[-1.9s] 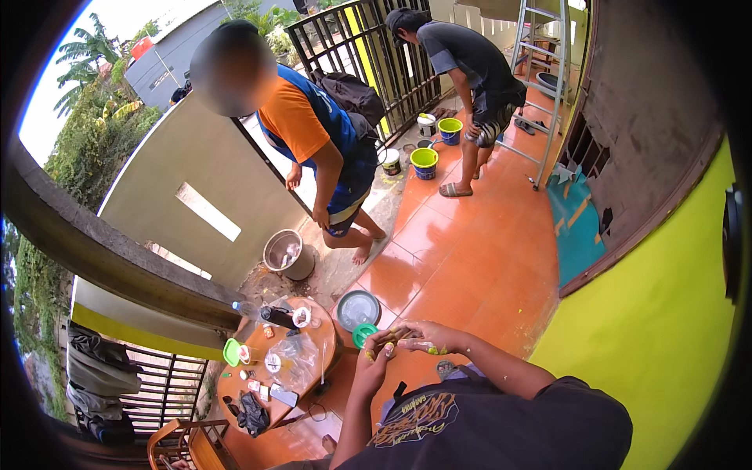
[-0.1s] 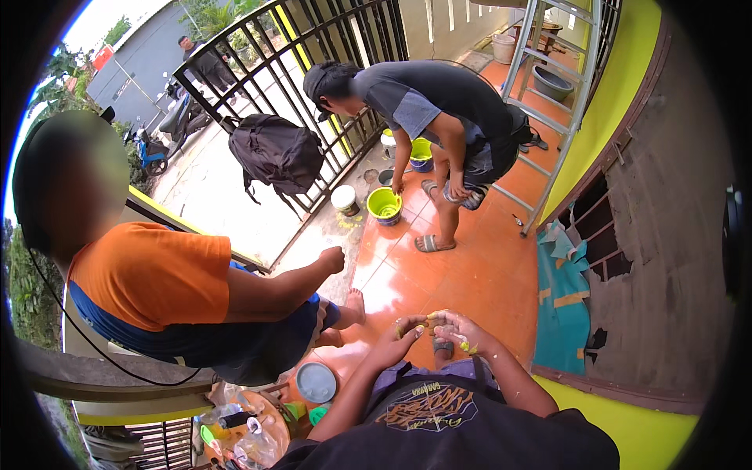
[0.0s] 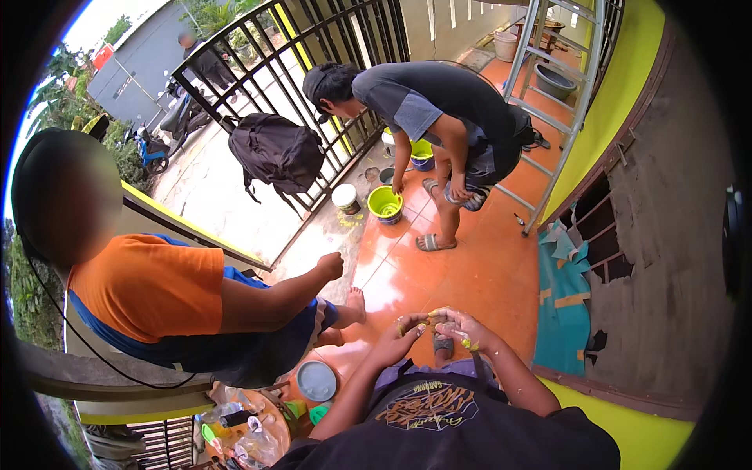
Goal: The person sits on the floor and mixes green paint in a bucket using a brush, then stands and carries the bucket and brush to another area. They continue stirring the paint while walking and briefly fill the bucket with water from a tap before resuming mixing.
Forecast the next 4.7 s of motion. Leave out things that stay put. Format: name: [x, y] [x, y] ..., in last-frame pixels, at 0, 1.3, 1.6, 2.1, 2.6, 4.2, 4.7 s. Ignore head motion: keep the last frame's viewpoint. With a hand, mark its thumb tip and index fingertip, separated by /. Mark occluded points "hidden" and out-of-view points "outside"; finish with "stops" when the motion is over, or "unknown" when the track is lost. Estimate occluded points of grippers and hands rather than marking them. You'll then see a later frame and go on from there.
left hand: [422, 328]/[426, 317] [338, 196]/[342, 196] [330, 177]/[333, 177] [319, 168]/[322, 168] [297, 157]/[302, 159] [341, 194]/[337, 197] [342, 196]/[338, 191]
right hand: [437, 329]/[431, 317] [367, 190]/[366, 194] [357, 177]/[356, 181] [357, 168]/[356, 172] [347, 153]/[349, 158] [389, 174]/[387, 170] [390, 165]/[392, 163]

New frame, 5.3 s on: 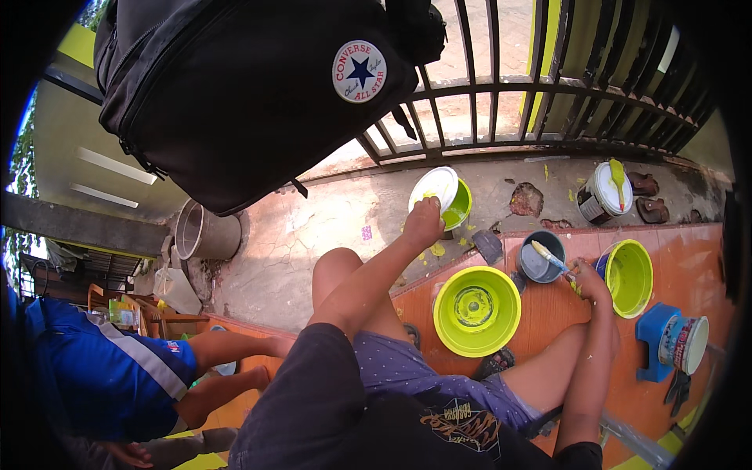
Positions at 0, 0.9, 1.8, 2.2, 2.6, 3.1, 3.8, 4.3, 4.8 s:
white paint pail with lime green interior: [448, 203] [448, 203] [446, 206] [444, 220] [457, 224] [467, 227] [463, 230] [457, 256] [457, 251]
round white paint lid with green underside: [434, 190] [389, 256] [390, 267] stops
paintbrush with blue handle: [552, 260] [551, 251] [558, 252] [551, 236] [483, 226] [475, 220] [449, 227] [453, 264] [486, 265]
left hand: [438, 220]/[434, 207] [371, 264]/[370, 264] [429, 220]/[427, 208] [407, 228]/[402, 200] [422, 229]/[417, 200] [435, 227]/[435, 196] [424, 220]/[430, 182] [422, 241]/[430, 227] [418, 246]/[424, 221]
right hand: [566, 274]/[572, 273] [562, 263]/[569, 262] [566, 272]/[572, 267] [570, 262]/[568, 253] [505, 245]/[507, 238] [482, 240]/[483, 236] [453, 225]/[455, 230] [467, 256]/[474, 270] [523, 262]/[512, 261]

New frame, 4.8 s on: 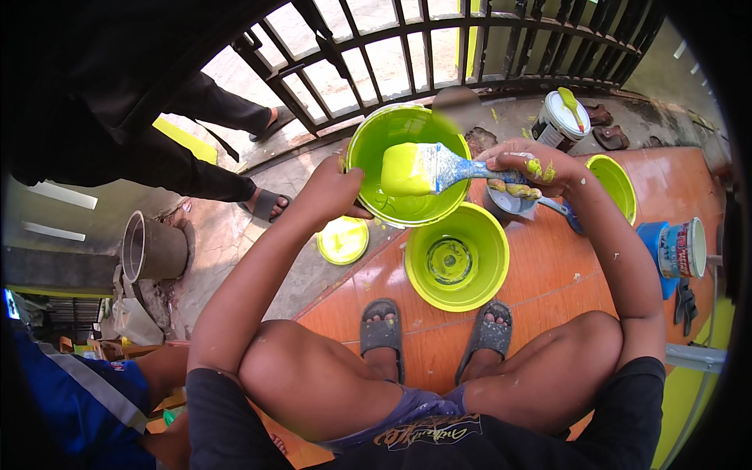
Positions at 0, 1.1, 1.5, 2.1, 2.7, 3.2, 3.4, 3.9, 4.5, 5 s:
white paint pail with lime green interior: [409, 166] [404, 175] [406, 175] [409, 177] [407, 179] [404, 179] [403, 179] [401, 179] [406, 182] [406, 184]
paintbrush with blue handle: [448, 169] [460, 256] [462, 261] [462, 261] [460, 261] [459, 253] [460, 256] [460, 247] [456, 249] [461, 238]
left hand: [362, 174]/[365, 152] [360, 180]/[361, 166] [363, 180]/[363, 165] [366, 183]/[366, 163] [363, 183]/[364, 168] [357, 186]/[358, 153] [361, 183]/[361, 162] [357, 187]/[357, 162] [362, 188]/[365, 163] [360, 191]/[354, 157]
right hand: [490, 164]/[476, 172] [485, 266]/[486, 261] [485, 269]/[485, 265] [482, 267]/[481, 263] [481, 263]/[482, 259] [483, 257]/[481, 253] [482, 257]/[480, 253] [484, 250]/[485, 247] [476, 257]/[473, 251] [487, 243]/[486, 235]

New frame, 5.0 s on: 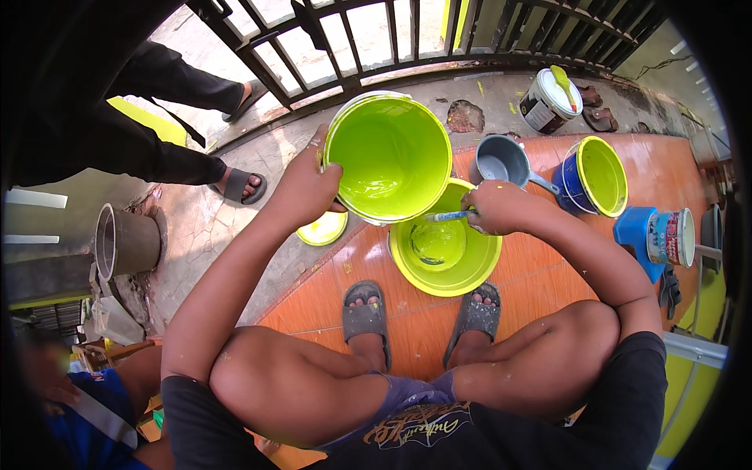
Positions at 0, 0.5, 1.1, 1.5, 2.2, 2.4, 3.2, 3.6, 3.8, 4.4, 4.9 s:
white paint pail with lime green interior: [387, 157] [396, 156] [407, 157] [402, 158] [386, 142] stops
paintbrush with blue handle: [447, 216] [484, 170] [414, 165] [382, 164] [402, 130] [422, 129] [435, 140] [437, 139] [437, 140] [441, 152] [443, 157]
left hand: [336, 166]/[329, 128] [346, 164]/[337, 126] [359, 162]/[352, 119] [355, 162]/[351, 120] [344, 153]/[344, 124] [339, 156]/[343, 135] [346, 156]/[347, 135] stops
right hand: [476, 222]/[474, 213] [537, 170]/[527, 156] [415, 178]/[417, 176] [388, 165]/[391, 160] [427, 130]/[413, 135] [454, 129]/[438, 132] [470, 138]/[456, 143] [473, 145]/[457, 147] [474, 146]/[457, 151] [481, 159]/[461, 166] [482, 165]/[464, 176]

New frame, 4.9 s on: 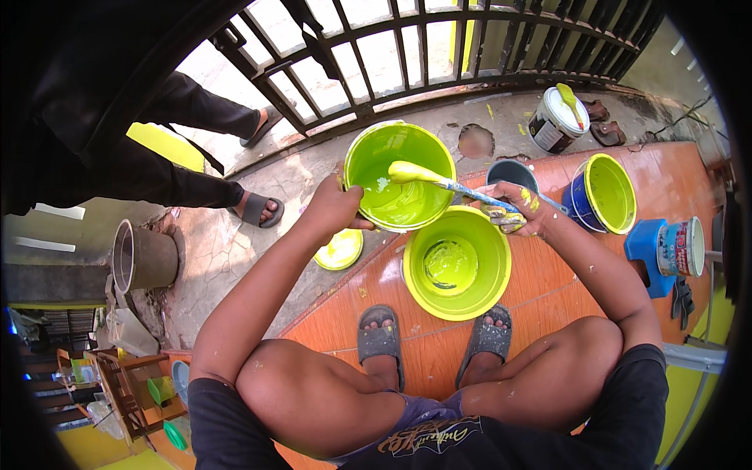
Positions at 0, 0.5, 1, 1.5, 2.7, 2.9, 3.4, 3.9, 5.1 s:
white paint pail with lime green interior: [399, 175] [393, 177] [391, 181] [383, 181] [385, 184] [384, 183] [382, 184] [383, 185] [391, 188]
paintbrush with blue handle: [452, 186] [496, 238] [443, 253] [450, 261] [453, 252] [450, 249] [450, 253] [453, 252] [487, 237]
left hand: [361, 191]/[364, 171] [355, 191]/[355, 172] [352, 194]/[355, 177] [347, 196]/[342, 169] [346, 197]/[344, 178] [346, 199]/[342, 177] [343, 201]/[340, 180] [344, 202]/[340, 176] [347, 205]/[337, 171]
right hand: [489, 193]/[473, 204] [530, 229]/[511, 234] [472, 267]/[462, 255] [474, 271]/[467, 266] [477, 259]/[473, 252] [476, 257]/[473, 251] [473, 259]/[469, 255] [477, 258]/[474, 252] [516, 237]/[504, 225]

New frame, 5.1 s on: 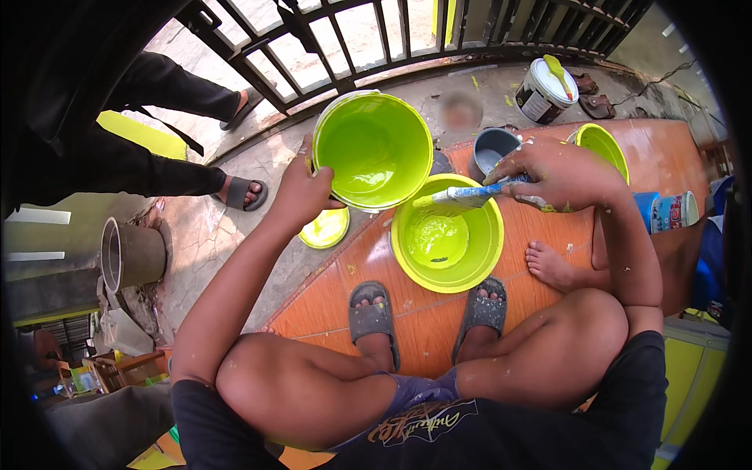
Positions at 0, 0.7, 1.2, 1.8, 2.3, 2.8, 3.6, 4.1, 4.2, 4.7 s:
white paint pail with lime green interior: [372, 152] [393, 148] [393, 150] [381, 141] [385, 135] [381, 129] [379, 130] [380, 140] [382, 141] [387, 138]
paintbrush with blue handle: [476, 195] [398, 143] [390, 169] [391, 140] [429, 120] [436, 118] [451, 221] [436, 224] [438, 221] [446, 231]
left hand: [327, 170]/[317, 137] [347, 160]/[333, 125] [348, 159]/[338, 121] [339, 160]/[329, 128] [344, 154]/[338, 125] [342, 149]/[340, 129] [346, 144]/[345, 141] [352, 153]/[347, 144] [356, 154]/[351, 146] [364, 150]/[355, 141]
right hand: [507, 194]/[494, 182] [420, 161]/[421, 160] [402, 167]/[406, 161] [412, 135]/[406, 143] [460, 118]/[450, 125] [477, 123]/[461, 128] [480, 230]/[471, 217] [463, 234]/[457, 228] [462, 234]/[457, 227] [466, 243]/[462, 238]

